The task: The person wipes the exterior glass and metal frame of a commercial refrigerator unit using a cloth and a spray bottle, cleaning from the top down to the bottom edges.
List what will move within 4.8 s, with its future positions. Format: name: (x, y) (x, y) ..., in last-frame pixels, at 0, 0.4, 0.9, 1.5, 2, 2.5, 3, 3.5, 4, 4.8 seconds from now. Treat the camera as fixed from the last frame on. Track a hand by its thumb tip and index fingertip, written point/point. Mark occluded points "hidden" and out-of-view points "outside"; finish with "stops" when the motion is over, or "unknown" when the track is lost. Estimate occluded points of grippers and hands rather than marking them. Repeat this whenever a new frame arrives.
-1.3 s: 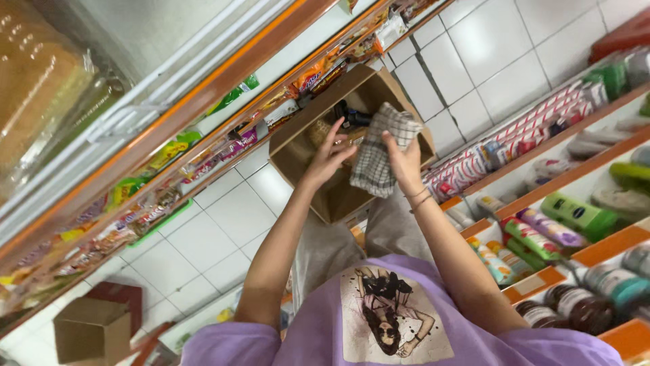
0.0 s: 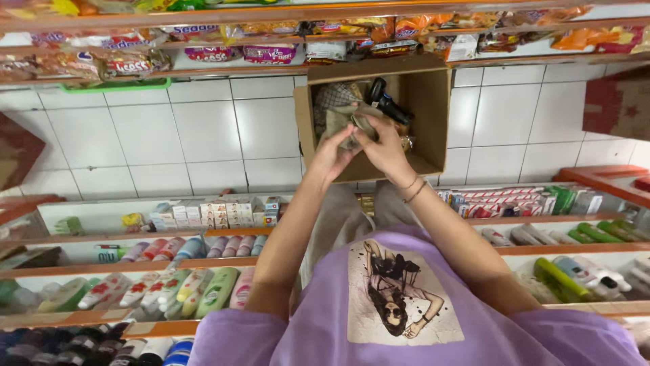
olive green cloth: (347, 125) (340, 147) (358, 166) (382, 171) (542, 188) (477, 216) (537, 162) (471, 181) (437, 145) (443, 199)
bread in clear plastic wrapper: hidden (390, 146) (392, 144) (483, 141) (533, 162) (550, 154) (558, 116) (568, 92) (481, 168) (473, 166)
left hand: (347, 123)/(351, 108) (338, 152)/(333, 144) (364, 172)/(356, 166) (397, 194)/(389, 179) (509, 231)/(557, 204) (473, 223)/(488, 195) (576, 177)/(595, 139) (470, 201)/(451, 162) (447, 177)/(425, 147) (487, 227)/(479, 201)
right hand: (357, 129)/(355, 117) (391, 132)/(378, 127) (393, 154)/(380, 142) (529, 131)/(462, 102) (542, 185)/(511, 136) (566, 163)/(538, 113) (541, 121)/(528, 89) (642, 57)/(558, 56) (499, 128)/(482, 98) (491, 172)/(406, 128)

